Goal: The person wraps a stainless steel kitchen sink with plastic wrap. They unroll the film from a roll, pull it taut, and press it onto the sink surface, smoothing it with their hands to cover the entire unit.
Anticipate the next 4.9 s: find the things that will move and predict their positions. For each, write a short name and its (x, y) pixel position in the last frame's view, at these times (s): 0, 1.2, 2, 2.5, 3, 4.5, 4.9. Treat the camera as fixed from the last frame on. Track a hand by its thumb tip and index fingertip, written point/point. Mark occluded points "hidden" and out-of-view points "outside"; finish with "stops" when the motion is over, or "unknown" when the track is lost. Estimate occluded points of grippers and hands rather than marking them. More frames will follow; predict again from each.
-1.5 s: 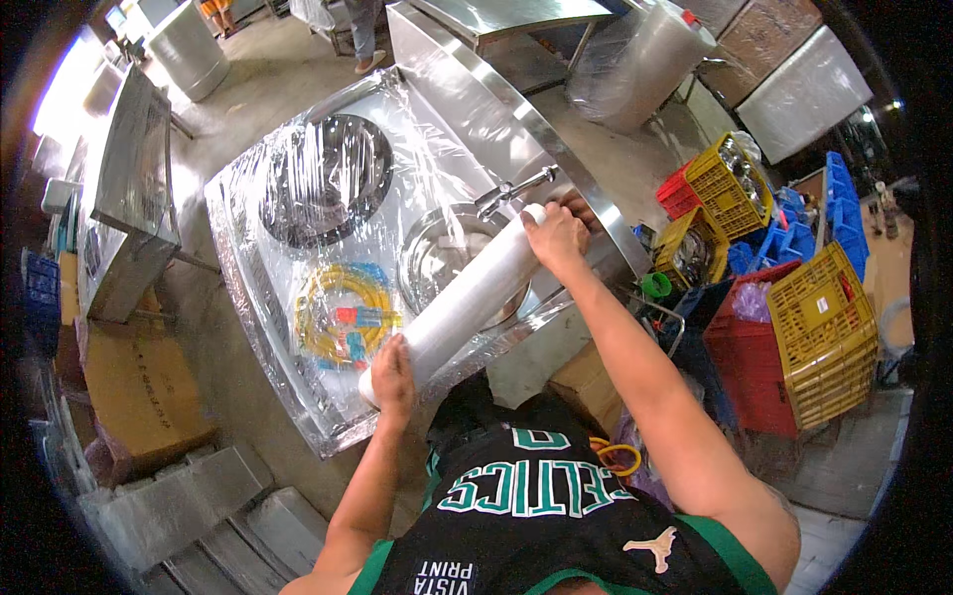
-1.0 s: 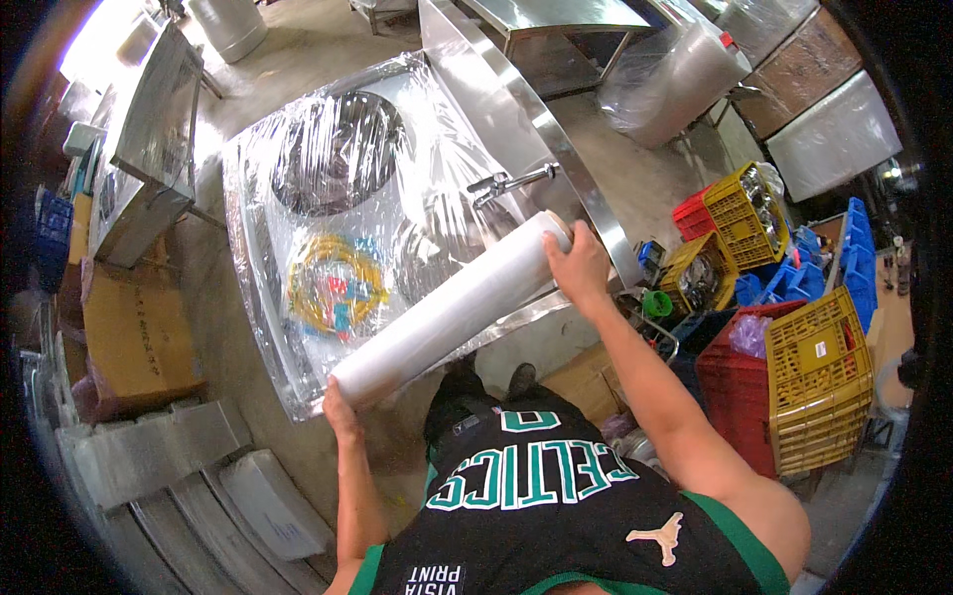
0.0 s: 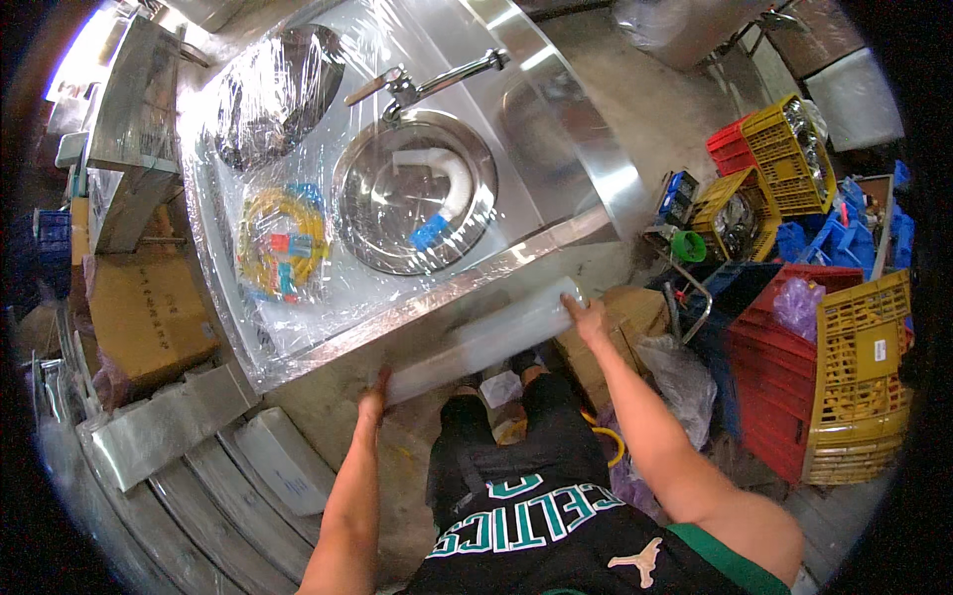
roll of clear plastic wrap: (479, 345) (474, 333) (531, 350) (603, 306) (642, 265) (527, 9) outside
left hand: (386, 368)/(380, 375) (401, 357)/(392, 354) (571, 429)/(532, 418) (667, 320)/(657, 315) (704, 270)/(692, 262) outside outside
right hand: (563, 299)/(573, 304) (553, 284)/(560, 291) (572, 285)/(554, 289) (580, 294)/(560, 296) (619, 285)/(598, 286) (545, 35)/(536, 49) outside/(457, 1)

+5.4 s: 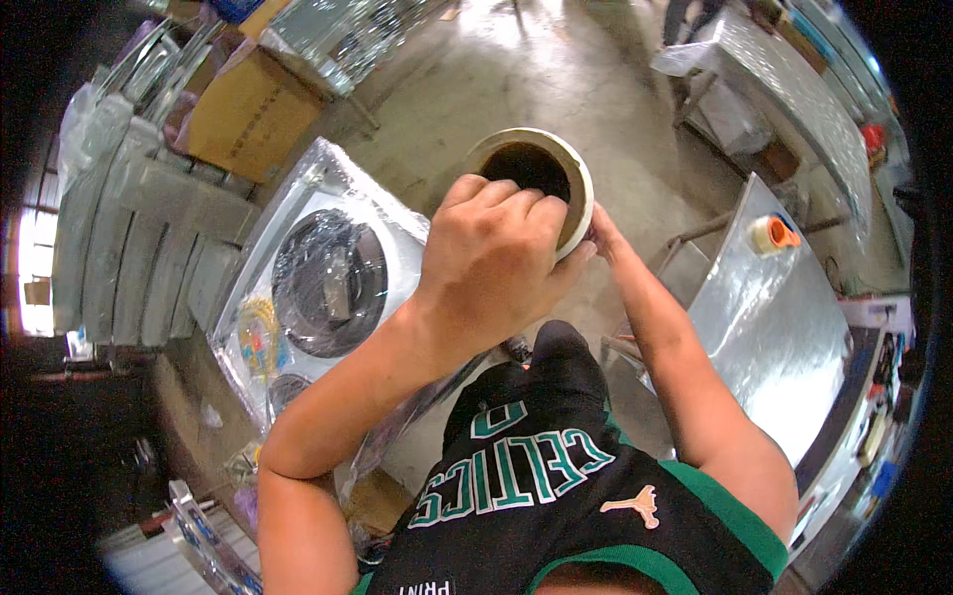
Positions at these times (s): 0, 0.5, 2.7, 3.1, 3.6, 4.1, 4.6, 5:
roll of clear plastic wrap: (533, 181) (380, 264) (182, 452) (151, 450) (204, 422) (221, 465) (241, 489) (245, 499)
left hand: (582, 252)/(539, 237) (360, 301)/(311, 327) (194, 478)/(180, 471) (179, 455)/(153, 449) (219, 404)/(238, 400) (219, 411)/(237, 403) (230, 430)/(245, 423) (225, 443)/(247, 437)
right hand: (581, 193)/(557, 210) (431, 166)/(445, 187) (158, 418)/(160, 398) (169, 473)/(157, 464) (178, 465)/(190, 466) (189, 503)/(203, 507) (218, 533)/(225, 532) (236, 542)/(239, 537)

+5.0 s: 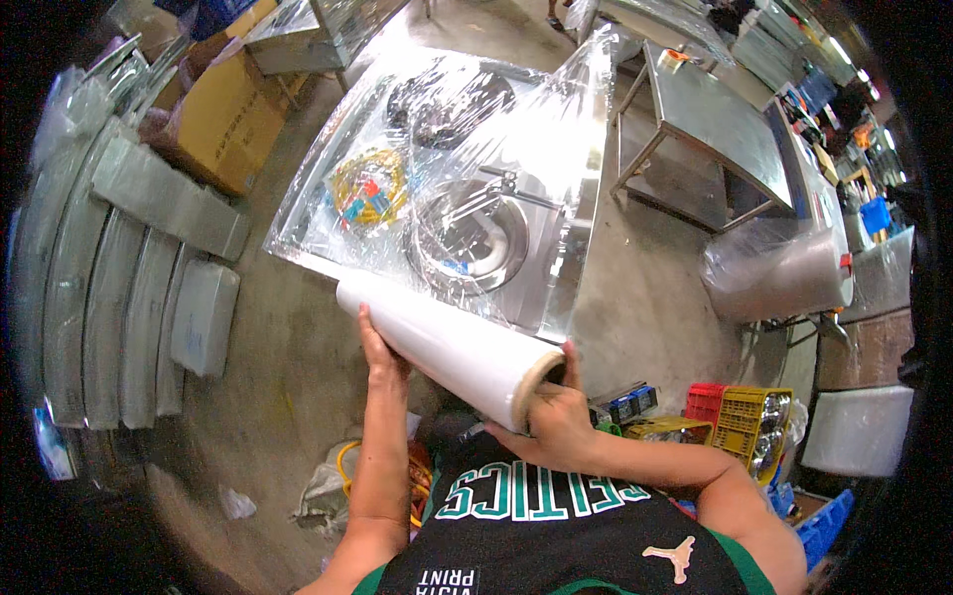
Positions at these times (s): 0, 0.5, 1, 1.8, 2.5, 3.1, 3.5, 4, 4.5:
roll of clear plastic wrap: (450, 347) (497, 390) (527, 404) (567, 386) (679, 330) (641, 315) (529, 385) (578, 318) (615, 262)
left hand: (359, 305)/(389, 293) (423, 352)/(438, 361) (452, 365)/(477, 369) (498, 368)/(520, 373) (655, 375)/(686, 335) (635, 349)/(633, 312) (640, 399)/(633, 356) (687, 337)/(668, 313) (689, 256)/(670, 230)
right hand: (493, 427)/(502, 388) (549, 458)/(549, 427) (581, 451)/(586, 423) (621, 424)/(630, 393) (654, 348)/(659, 340) (659, 296)/(651, 291) (510, 346)/(489, 355) (580, 301)/(559, 299) (619, 258)/(599, 263)

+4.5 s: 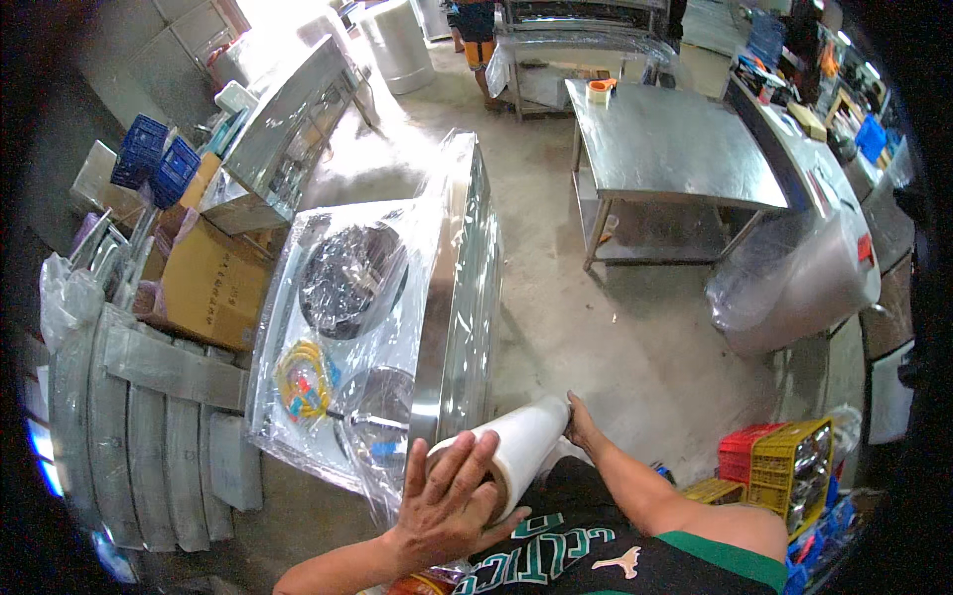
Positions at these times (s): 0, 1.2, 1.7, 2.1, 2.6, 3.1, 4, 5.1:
roll of clear plastic wrap: (518, 443) (461, 106) (449, 166) (476, 204) (478, 175) (428, 115) (423, 258) (408, 571)
left hand: (515, 513)/(482, 492) (410, 59)/(392, 68) (392, 150)/(382, 175) (420, 189)/(414, 207) (415, 177)/(416, 197) (331, 129)/(339, 146) (232, 260)/(263, 261) (257, 539)/(277, 527)
right hand: (567, 391)/(547, 400) (544, 124)/(538, 141) (512, 146)/(518, 162) (537, 189)/(547, 207) (545, 153)/(543, 163) (530, 81)/(522, 90) (548, 266)/(543, 261) outside/(525, 575)

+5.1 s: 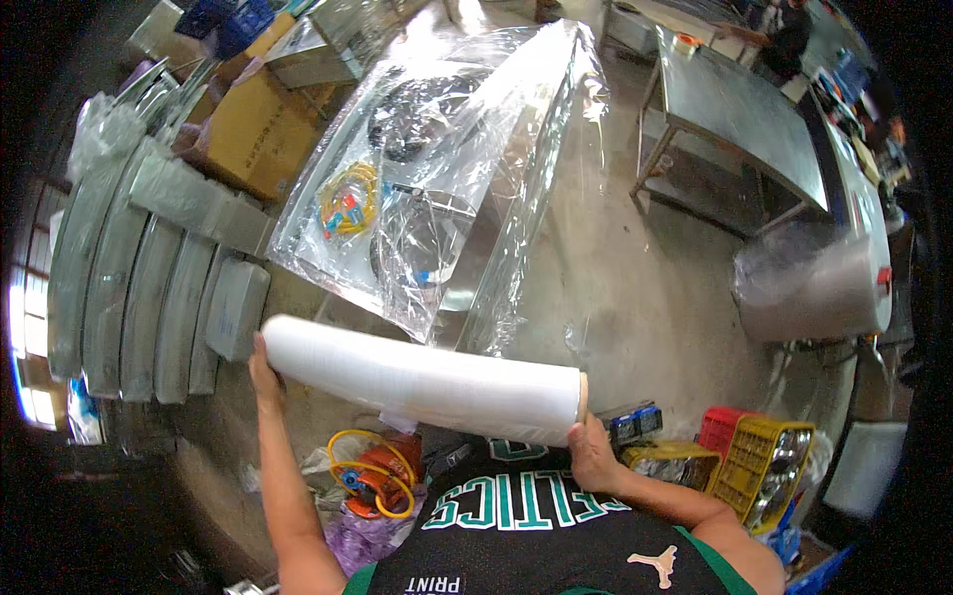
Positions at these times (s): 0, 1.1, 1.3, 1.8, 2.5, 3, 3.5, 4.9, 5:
roll of clear plastic wrap: (423, 381) (447, 375) (446, 381) (419, 405) (426, 396) (449, 385) (457, 382) (480, 400) (486, 408)
left hand: (254, 335)/(279, 329) (375, 195)/(362, 164) (495, 81)/(478, 62) (530, 71)/(527, 75) (547, 20)/(545, 24) (562, 166)/(548, 155) (448, 368)/(454, 349) (396, 335)/(397, 333) (404, 328)/(402, 327)
right hand: (570, 430)/(554, 405) (537, 411)/(540, 416) (540, 422)/(543, 425) (525, 463)/(531, 464) (524, 448)/(536, 454) (516, 416)/(526, 430) (516, 412)/(524, 414) (500, 444)/(516, 446) (502, 455)/(517, 460)

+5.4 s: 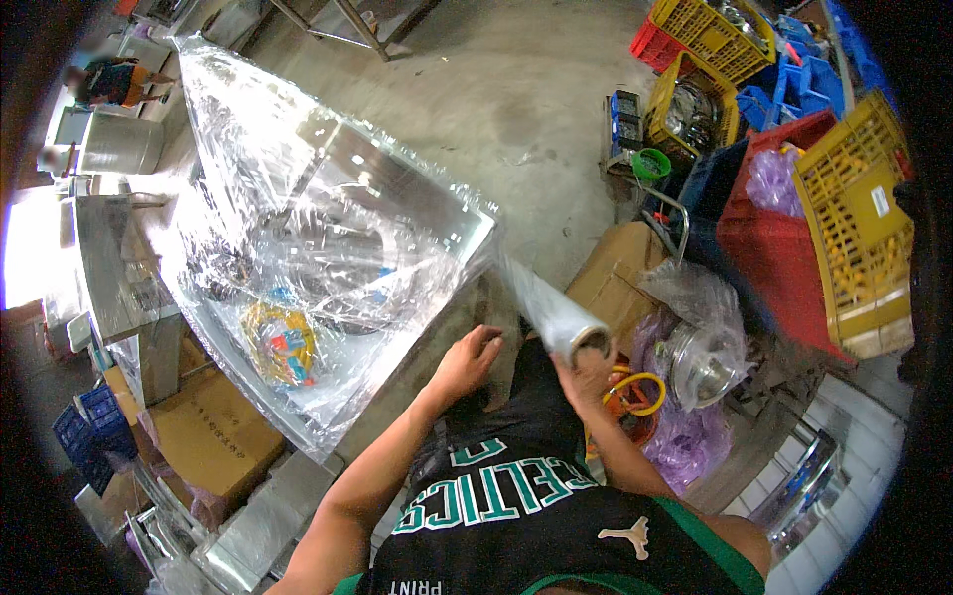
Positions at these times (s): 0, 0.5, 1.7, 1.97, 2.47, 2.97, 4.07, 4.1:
roll of clear plastic wrap: (554, 312) (461, 358) (446, 363) (423, 403) (411, 438) (432, 458) (378, 482) (374, 477)
left hand: (498, 344)/(496, 338) (427, 371)/(443, 368) (450, 383)/(460, 370) (453, 440)/(466, 426) (374, 418)/(386, 404) (389, 442)/(406, 428) (387, 474)/(398, 480) (383, 471)/(394, 475)
right hand: (554, 355)/(573, 354) (437, 363)/(447, 367) (428, 406)/(431, 401) (417, 440)/(414, 438) (425, 472)/(425, 467) (444, 495)/(440, 490) (355, 504)/(342, 495) (356, 489)/(345, 478)

